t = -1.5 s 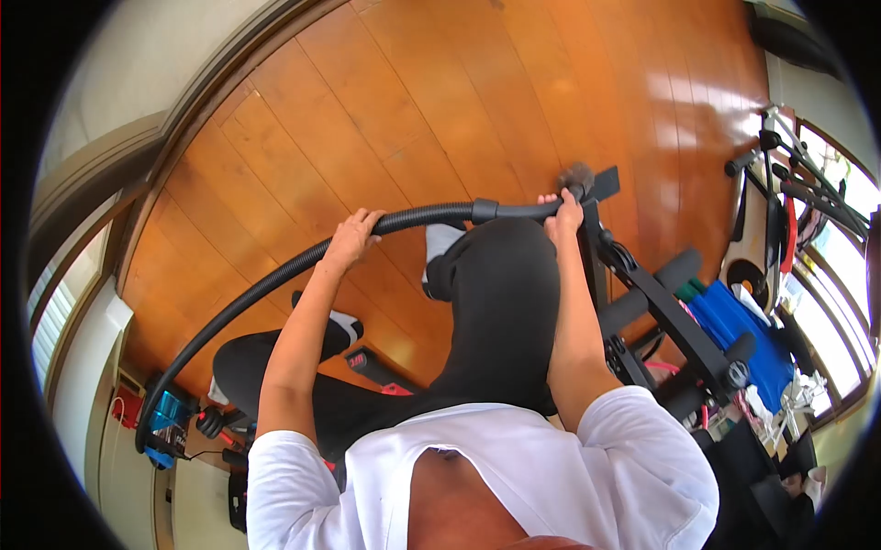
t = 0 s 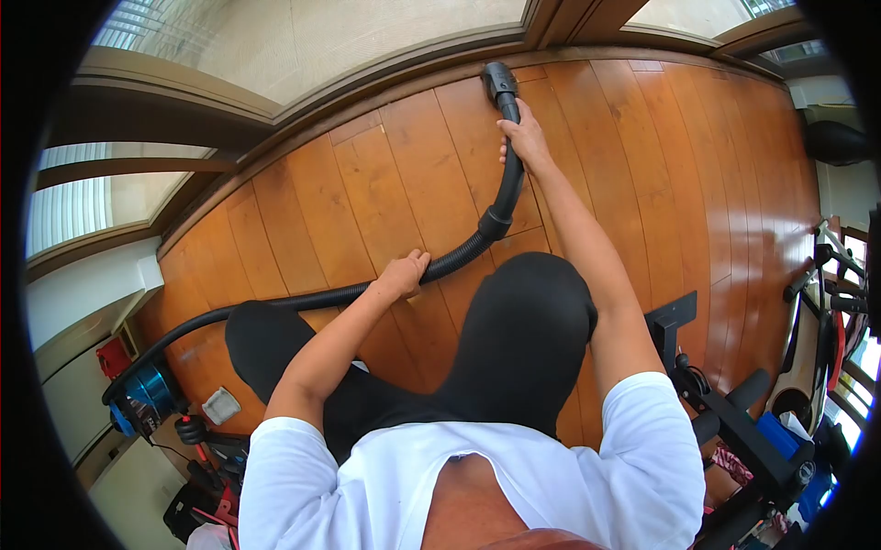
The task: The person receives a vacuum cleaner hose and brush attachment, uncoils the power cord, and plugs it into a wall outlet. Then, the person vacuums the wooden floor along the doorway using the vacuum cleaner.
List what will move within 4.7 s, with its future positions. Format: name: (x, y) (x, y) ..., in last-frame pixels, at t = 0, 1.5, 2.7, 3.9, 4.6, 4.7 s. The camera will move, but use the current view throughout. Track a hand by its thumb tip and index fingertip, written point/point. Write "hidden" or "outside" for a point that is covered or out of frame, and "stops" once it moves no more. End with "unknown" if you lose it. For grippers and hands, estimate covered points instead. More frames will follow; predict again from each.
black vacuum hose with brush attachment: (383, 286) (294, 345) (263, 357) (227, 381) (247, 382) (248, 386)
left hand: (415, 282)/(423, 263) (232, 287)/(229, 260) (214, 306)/(214, 292) (235, 271)/(222, 268) (269, 300)/(262, 297) (265, 305)/(257, 304)
right hand: (504, 125)/(520, 101) (281, 209)/(273, 181) (270, 211)/(259, 186) (177, 238)/(173, 232) (172, 253)/(166, 242) (169, 256)/(165, 246)

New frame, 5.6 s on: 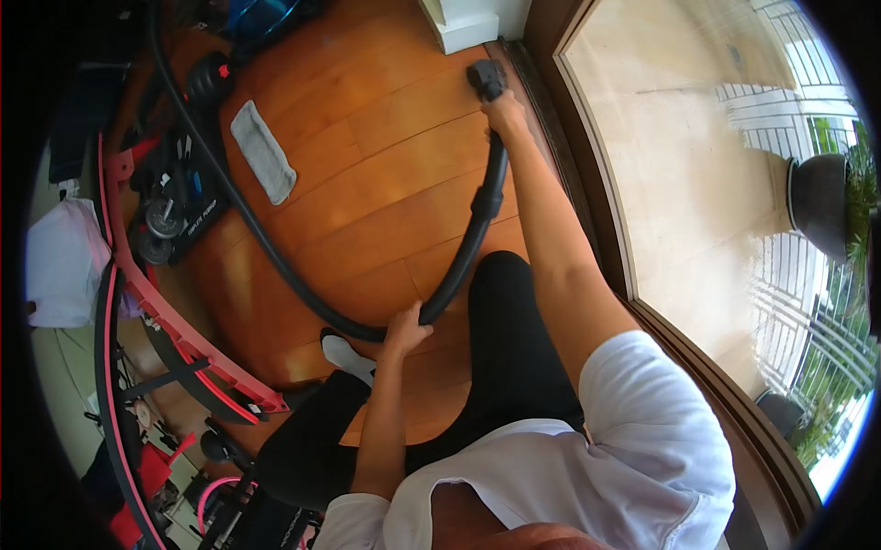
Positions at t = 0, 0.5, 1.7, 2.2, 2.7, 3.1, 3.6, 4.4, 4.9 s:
black vacuum hose with brush attachment: (344, 324) (347, 356) (385, 325) (395, 317) (397, 333) (390, 340) (385, 363) (377, 327) (377, 332)
left hand: (428, 330)/(423, 308) (412, 378)/(413, 355) (466, 340)/(469, 319) (477, 331)/(481, 308) (462, 342)/(468, 322) (441, 354)/(454, 343) (491, 222)/(463, 195) (531, 125)/(537, 105) (561, 102)/(565, 104)
right hand: (491, 108)/(502, 100) (509, 170)/(528, 165) (553, 124)/(555, 129) (550, 108)/(557, 115) (613, 124)/(607, 112) (611, 173)/(581, 158) (588, 222)/(555, 195) (620, 249)/(595, 224) (570, 242)/(559, 226)

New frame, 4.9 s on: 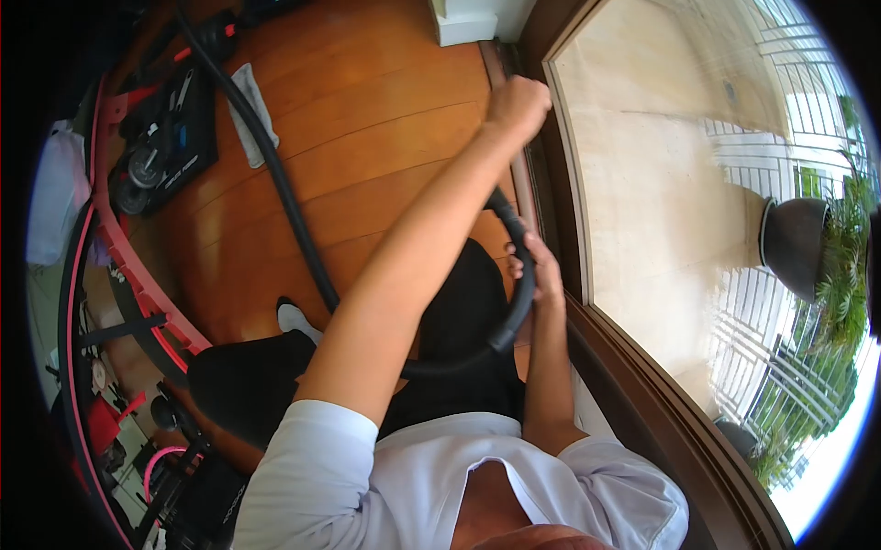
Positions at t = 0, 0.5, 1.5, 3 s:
black vacuum hose with brush attachment: (330, 298) (329, 299) (301, 250) (334, 331)
left hand: (538, 101)/(542, 103) (518, 170)/(517, 140) (426, 176)/(410, 161) (417, 336)/(409, 303)
right hand: (528, 234)/(521, 219) (484, 197)/(493, 182) (446, 68)/(465, 57) (437, 203)/(449, 193)

